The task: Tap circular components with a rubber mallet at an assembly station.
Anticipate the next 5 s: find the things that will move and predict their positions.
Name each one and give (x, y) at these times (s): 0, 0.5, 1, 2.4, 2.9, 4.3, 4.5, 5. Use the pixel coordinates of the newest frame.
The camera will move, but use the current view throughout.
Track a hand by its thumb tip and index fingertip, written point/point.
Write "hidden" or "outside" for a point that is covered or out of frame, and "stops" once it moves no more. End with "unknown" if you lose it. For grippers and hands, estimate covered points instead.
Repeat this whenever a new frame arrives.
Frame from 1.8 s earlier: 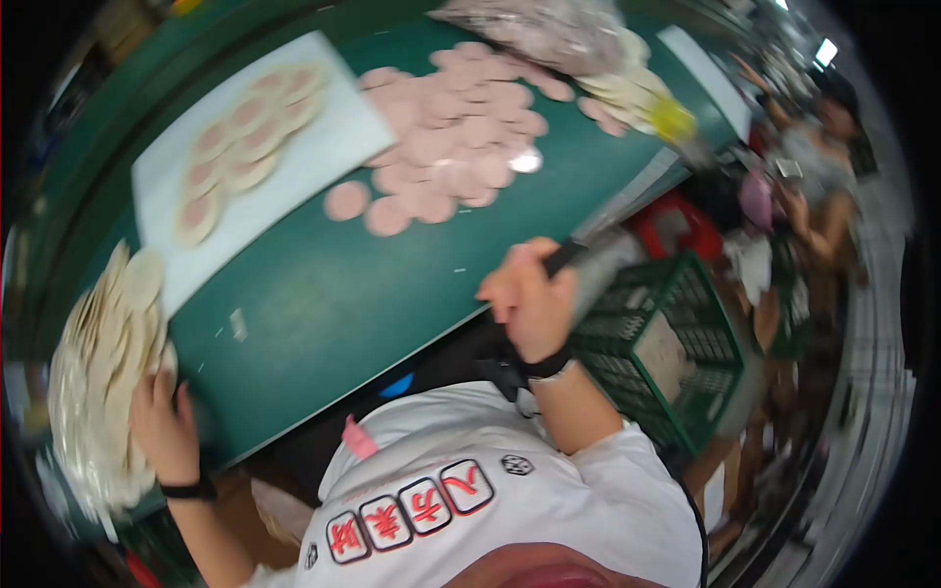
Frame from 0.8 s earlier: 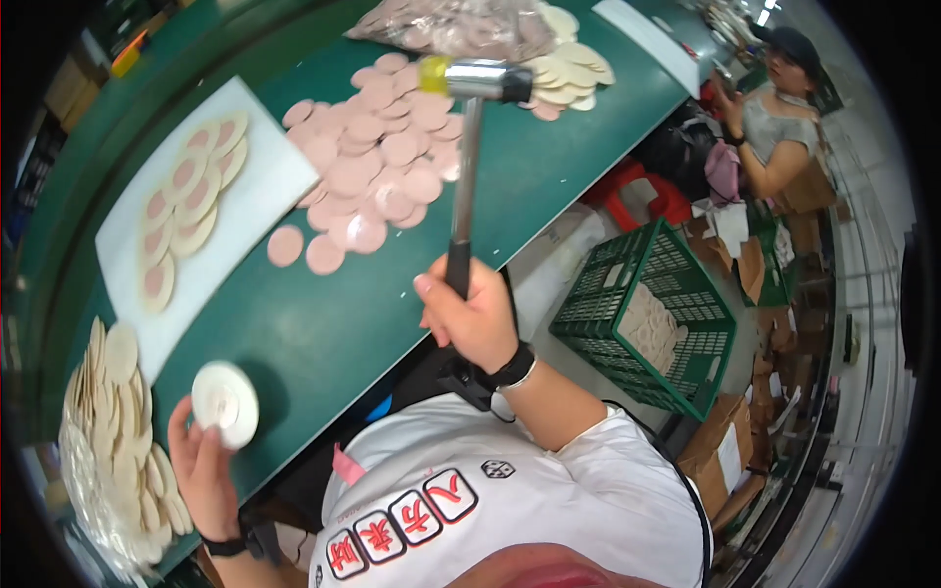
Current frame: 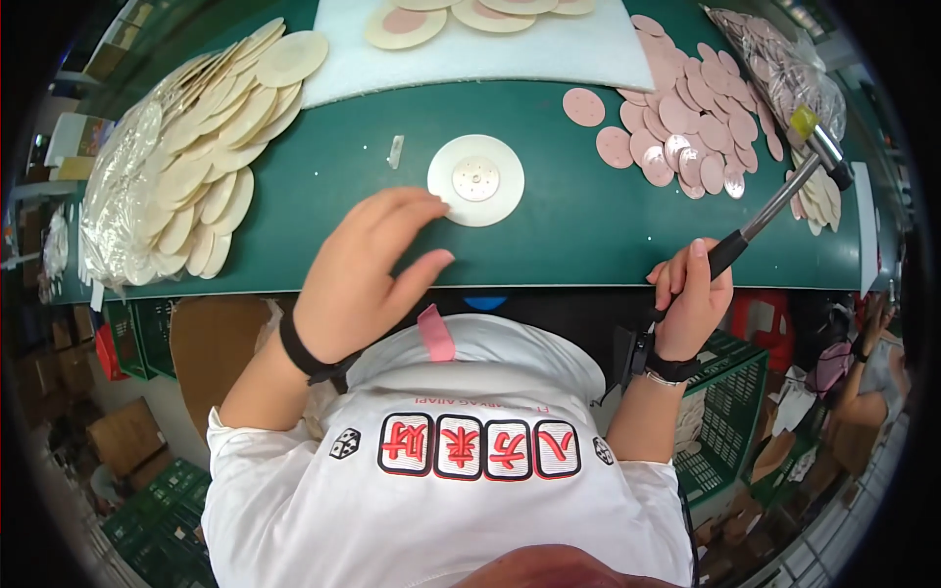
rubber mallet with yellow and black head: (775, 204) (587, 217) (574, 229) (583, 220) (559, 219) (578, 260) (601, 256) (585, 247)
cream disc with pink center: (476, 179) (475, 179) (477, 180) (485, 184) (484, 184) (489, 210) stops
left hand: (435, 264)/(437, 200) (486, 281)/(476, 195) (491, 290)/(482, 198) (469, 294)/(480, 202) (468, 296)/(480, 204) (486, 316)/(485, 238) (480, 315)/(490, 235) (477, 312)/(493, 238)
right hand: (698, 241)/(686, 246) (620, 321)/(620, 298) (603, 335)/(609, 305) (588, 323)/(597, 300) (585, 319)/(593, 296) (594, 350)/(602, 334) (593, 349)/(603, 332) (594, 340)/(602, 325)

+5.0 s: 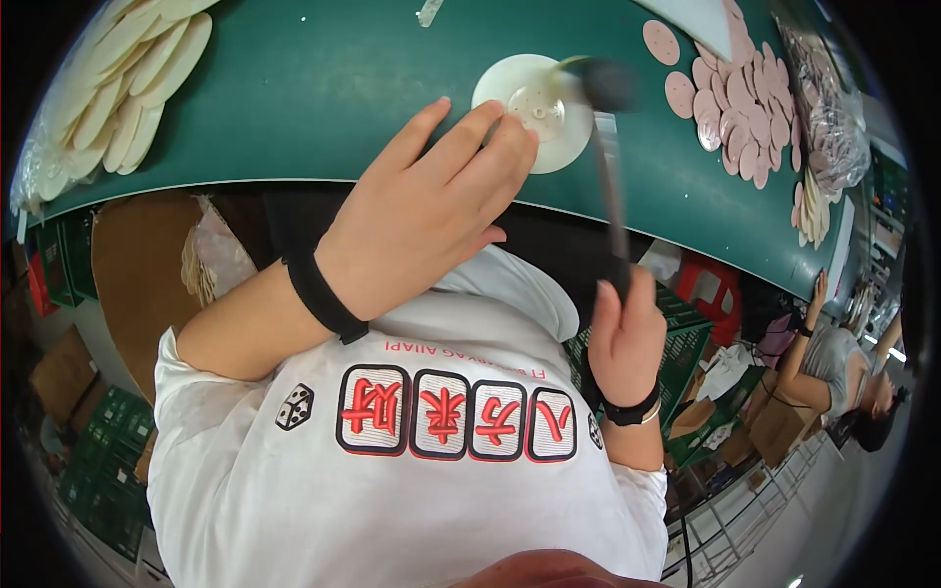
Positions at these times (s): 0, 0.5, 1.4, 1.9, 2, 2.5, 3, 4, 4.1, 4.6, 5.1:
rubber mallet with yellow and black head: (612, 184) (607, 179) (566, 194) (570, 209) (581, 211) (697, 193) (670, 184) (578, 192) (602, 198) (598, 175) (718, 142)
cream disc with pink center: (532, 113) (536, 114) (533, 119) (536, 117) (536, 116) (530, 111) (490, 121) (491, 123) (495, 125) (494, 129) (457, 61)
left hand: (478, 230)/(527, 146) (474, 231)/(527, 150) (468, 217)/(504, 165) (467, 217)/(489, 190) (461, 224)/(492, 182) (506, 244)/(557, 173) (481, 246)/(507, 153) (460, 247)/(497, 174) (461, 247)/(500, 173) (461, 214)/(498, 172) (391, 64)/(396, 9)
right hand: (602, 286)/(613, 272) (599, 287)/(615, 271) (580, 292)/(596, 278) (582, 303)/(599, 290) (580, 299)/(596, 287) (629, 292)/(620, 285) (616, 283)/(609, 280) (580, 300)/(596, 285) (578, 295)/(593, 280) (593, 279)/(600, 272) (646, 244)/(632, 240)

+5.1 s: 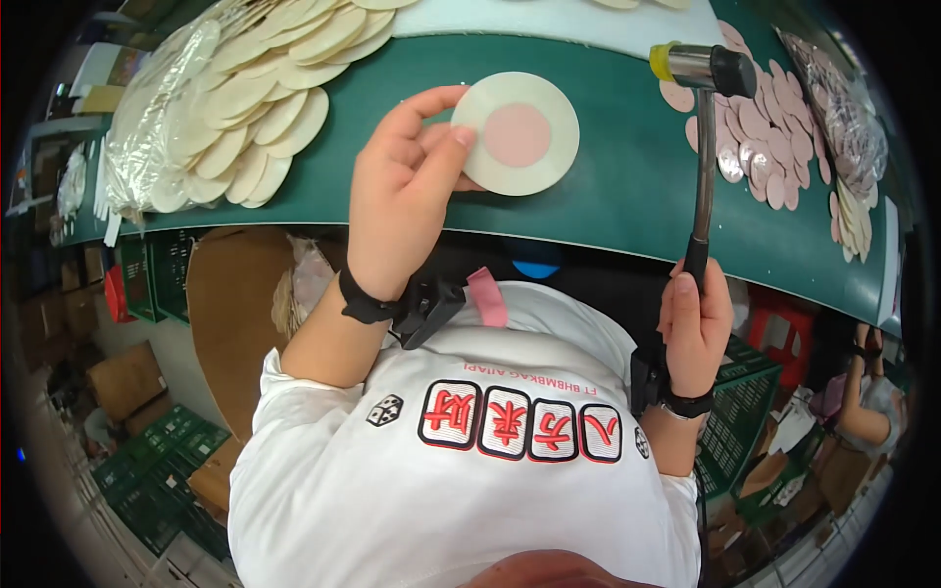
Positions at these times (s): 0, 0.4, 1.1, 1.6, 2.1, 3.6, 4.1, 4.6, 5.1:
rubber mallet with yellow and black head: (706, 165) (713, 140) (712, 145) (723, 149) (716, 148) (644, 162) stops
cream disc with pink center: (516, 134) (507, 139) (507, 163) outside outside outside hidden hidden hidden
cream perforated disc: hidden hidden outside outside outside (546, 172) (583, 218) (572, 190) (588, 184)
small pink disc: hidden hidden hidden hidden hidden hidden (748, 158) (782, 182) (607, 216)
left hand: (468, 140)/(466, 97) (458, 142)/(459, 106) (484, 158)/(479, 82) outside outside (491, 172)/(537, 142) (570, 213)/(576, 145) (552, 177)/(563, 150) (571, 190)/(573, 145)
right hand: (684, 271)/(674, 271) (695, 244)/(690, 241) (685, 240)/(681, 243) (679, 233)/(679, 243) (674, 236)/(675, 246) (711, 229)/(722, 193) (753, 179)/(759, 147) (781, 197)/(790, 183) (625, 230)/(649, 213)

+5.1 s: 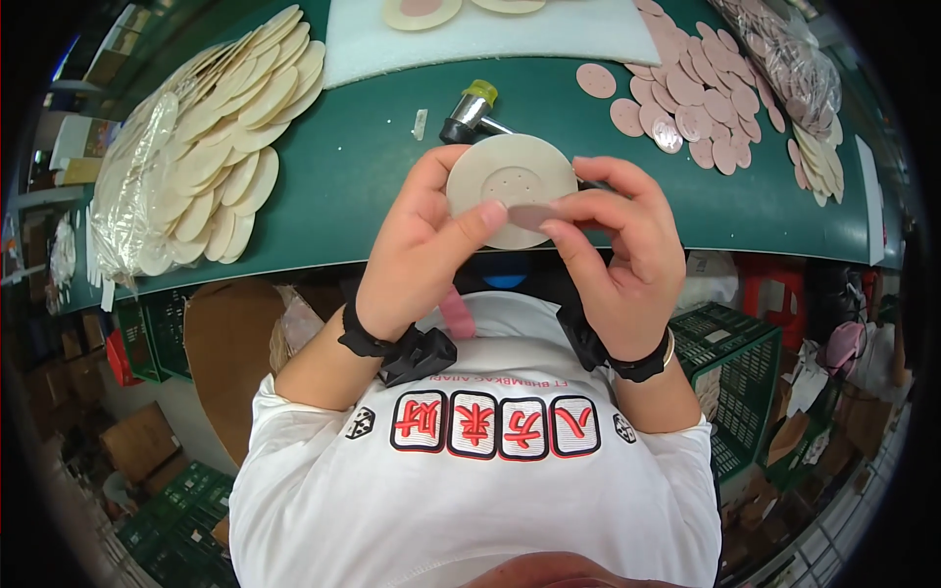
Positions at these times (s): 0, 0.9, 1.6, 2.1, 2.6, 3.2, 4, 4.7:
cream perforated disc: (512, 191) (521, 261) (522, 278) (517, 270) (519, 282) (519, 274) (518, 306) (524, 260)
small pink disc: (532, 218) (527, 273) hidden hidden hidden (519, 286) hidden hidden
left hand: (491, 201)/(492, 158) (502, 263)/(500, 238) (504, 281)/(497, 261) (504, 290)/(477, 254) (504, 294)/(478, 260) (499, 282)/(481, 248) (497, 314)/(486, 281) (517, 273)/(502, 258)
right hand: (555, 227)/(571, 205) (533, 275)/(566, 272) (532, 282)/(570, 290) (527, 275)/(564, 283) (523, 282)/(566, 288) (524, 288)/(563, 291) (537, 306)/(571, 308) (535, 276)/(543, 259)

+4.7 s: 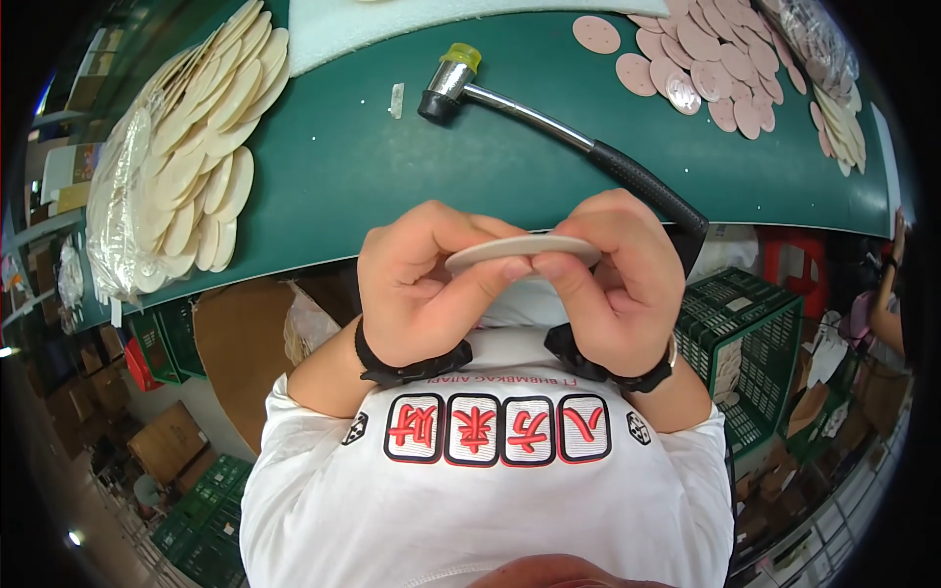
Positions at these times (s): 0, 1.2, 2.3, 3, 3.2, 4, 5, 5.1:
rubber mallet with yellow and black head: (557, 128) (557, 128) (557, 128) (557, 128) (557, 128) (566, 203) (584, 174) (557, 188)
cream perforated disc: (523, 250) (520, 219) (524, 235) (510, 215) (410, 175) (444, 165) hidden hidden
left hand: (515, 267)/(495, 252) (502, 229)/(500, 197) (490, 244)/(505, 229) (468, 226)/(475, 198) (383, 212)/(385, 184) (459, 247)/(432, 173) unknown
right hand: (537, 268)/(545, 249) (541, 235)/(545, 204) (540, 246)/(539, 219) (525, 238)/(537, 192) (604, 197)/(618, 144) (602, 288)/(600, 263) (604, 278)/(616, 252) (592, 270)/(603, 243)

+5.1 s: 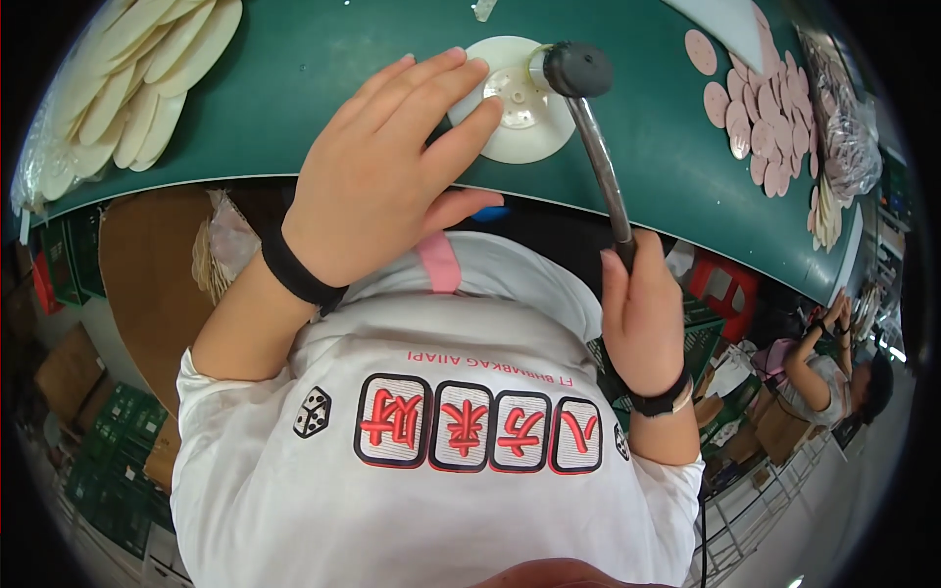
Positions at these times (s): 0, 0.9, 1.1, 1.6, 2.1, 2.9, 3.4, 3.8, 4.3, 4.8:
rubber mallet with yellow and black head: (604, 169) (605, 185) (614, 177) (611, 194) (601, 195) (653, 198) (608, 206) (604, 200) (705, 176) (655, 158)
cream perforated disc: hidden (512, 101) (516, 99) (511, 97) (508, 97) (493, 101) (490, 100) (484, 112) (494, 117) (454, 35)
right hand: (608, 260)/(626, 237) (609, 281)/(624, 263) (609, 271)/(625, 257) (610, 283)/(625, 268) (610, 294)/(627, 280) (624, 290)/(636, 279) (603, 297)/(617, 283) (607, 281)/(622, 270) (655, 251)/(647, 245) (623, 241)/(621, 233)

